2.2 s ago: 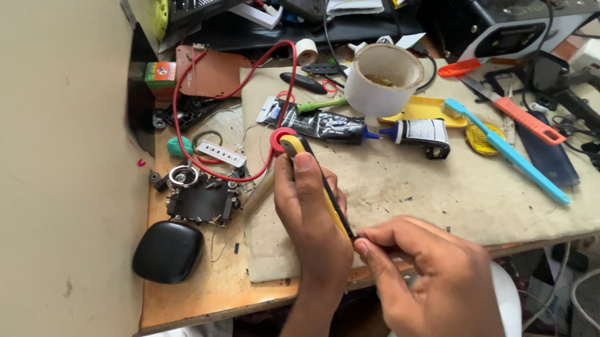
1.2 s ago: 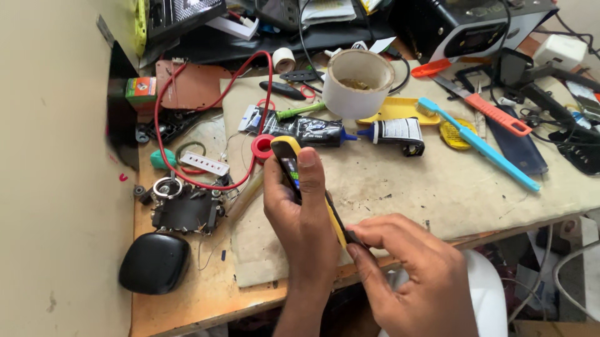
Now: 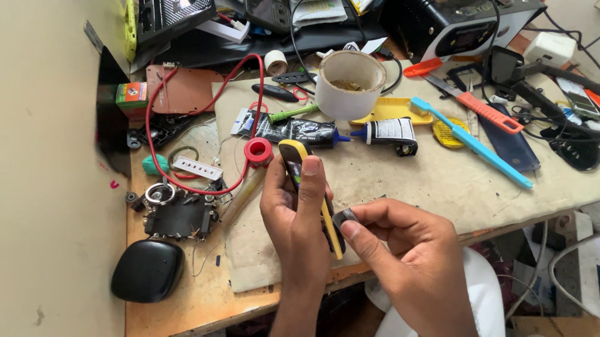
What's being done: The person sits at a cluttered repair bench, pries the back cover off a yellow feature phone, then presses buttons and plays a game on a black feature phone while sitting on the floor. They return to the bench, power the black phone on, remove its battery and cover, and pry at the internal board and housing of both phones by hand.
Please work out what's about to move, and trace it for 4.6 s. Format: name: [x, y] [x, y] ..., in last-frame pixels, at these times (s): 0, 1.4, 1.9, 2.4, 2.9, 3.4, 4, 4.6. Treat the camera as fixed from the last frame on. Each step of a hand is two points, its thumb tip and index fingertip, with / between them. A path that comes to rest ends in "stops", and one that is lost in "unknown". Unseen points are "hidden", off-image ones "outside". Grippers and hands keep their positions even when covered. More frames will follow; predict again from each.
yellow phone front cover with keypad: [317, 198] [308, 172] [327, 205] [325, 196] [338, 190] [327, 186] [311, 146] [321, 186]
black feature phone body: [328, 201] [340, 200] [333, 205] [333, 198] [345, 187] [353, 203] [329, 187] [349, 179]
small dark pry pick: [343, 218] [342, 203] [352, 196] [340, 193] [351, 194] [368, 181] hidden hidden
left hand: [312, 161]/[316, 170] [321, 157]/[333, 176] [312, 168]/[326, 159] [287, 176]/[322, 152] [318, 171]/[334, 160] [345, 170]/[335, 155] [315, 154]/[312, 131] [303, 128]/[333, 145]
right hand: [349, 233]/[347, 219] [346, 211]/[354, 202] [354, 207]/[359, 198] [343, 201]/[344, 198] [354, 202]/[357, 201] [371, 190]/[370, 182] [336, 217]/[328, 175] [380, 183]/[355, 157]

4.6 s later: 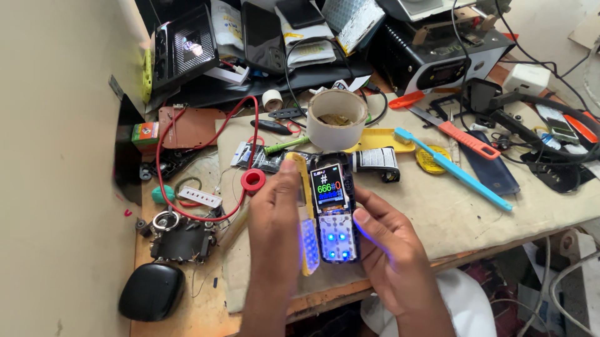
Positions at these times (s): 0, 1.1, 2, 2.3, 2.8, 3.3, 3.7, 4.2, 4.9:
yellow phone front cover with keypad: [306, 215] [288, 234] [292, 236] stops
left hand: [286, 163]/[316, 177] [255, 195]/[296, 199] [263, 198]/[296, 195] [264, 198]/[298, 199] stops
right hand: [361, 212]/[341, 187] [362, 252]/[341, 190] [359, 248]/[344, 188] [363, 237]/[341, 187] [361, 237]/[341, 188] [364, 236]/[340, 189] [360, 236]/[339, 188] [361, 231]/[342, 187] [364, 238]/[343, 189]

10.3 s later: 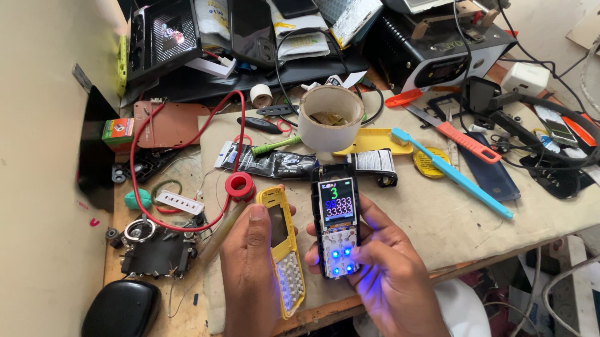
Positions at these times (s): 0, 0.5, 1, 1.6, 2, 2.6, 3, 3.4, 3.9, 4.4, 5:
black feature phone body: [337, 222] [339, 223] [340, 221] [348, 225] [352, 226] [350, 227] [355, 224] [351, 221] [351, 221] [346, 221] [343, 220]
right hand: [357, 252]/[336, 195] [358, 250]/[337, 193] [346, 257]/[344, 194] [339, 268]/[345, 196] [343, 268]/[346, 198] [348, 271]/[347, 197] [348, 264]/[348, 195] [363, 257]/[345, 193] [361, 257]/[345, 194] [364, 258]/[342, 196] [362, 251]/[338, 195]

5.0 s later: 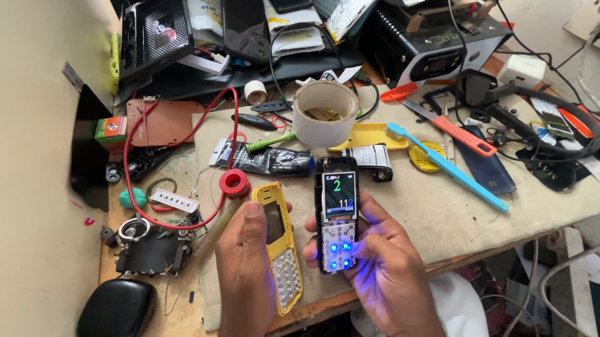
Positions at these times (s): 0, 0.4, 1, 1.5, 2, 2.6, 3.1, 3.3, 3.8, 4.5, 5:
black feature phone body: [337, 215] [338, 215] [338, 215] [341, 218] [343, 216] [355, 216] [360, 212] [360, 213] [356, 212] [351, 210] [347, 208]
right hand: [357, 246]/[333, 191] [363, 254]/[334, 191] [358, 252]/[334, 188] [345, 252]/[339, 190] [341, 261]/[344, 185] [343, 260]/[355, 178] [339, 259]/[364, 166] [344, 265]/[366, 175] [344, 264]/[363, 172] [351, 258]/[356, 172] [367, 257]/[350, 173]

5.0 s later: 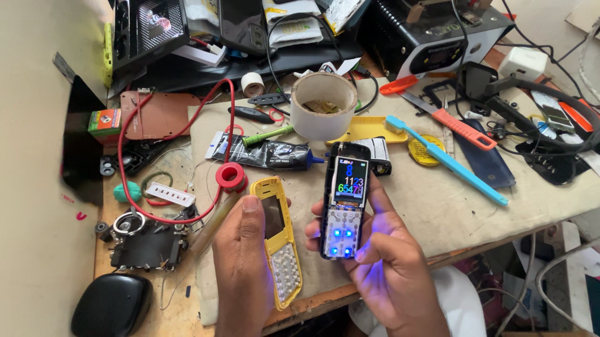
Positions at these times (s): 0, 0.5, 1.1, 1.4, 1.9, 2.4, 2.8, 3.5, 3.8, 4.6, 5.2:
yellow phone front cover with keypad: [277, 242] [277, 241] [279, 241] [278, 241] [278, 240] [278, 241] [278, 242] [275, 239] [281, 237] [274, 212] [274, 212]
black feature phone body: [345, 202] [343, 202] [340, 203] [340, 204] [340, 205] [343, 202] [347, 194] [337, 203] [346, 191] [349, 186] [354, 193]
left hand: [247, 200]/[285, 204] [248, 200]/[277, 217] [250, 200]/[283, 213] [249, 200]/[280, 220] [249, 200]/[282, 205] [247, 202]/[278, 187] [247, 201]/[279, 190] [241, 200]/[270, 185] [249, 197]/[248, 176] [339, 240]/[328, 226] [341, 248]/[334, 235]
right hand: [365, 251]/[348, 167] [351, 239]/[350, 164] [350, 242]/[350, 166] [349, 244]/[347, 169] [351, 245]/[345, 168] [350, 254]/[350, 162] [345, 254]/[351, 166] [371, 239]/[339, 173] [364, 232]/[346, 162] [360, 218]/[365, 161] [360, 226]/[359, 165]

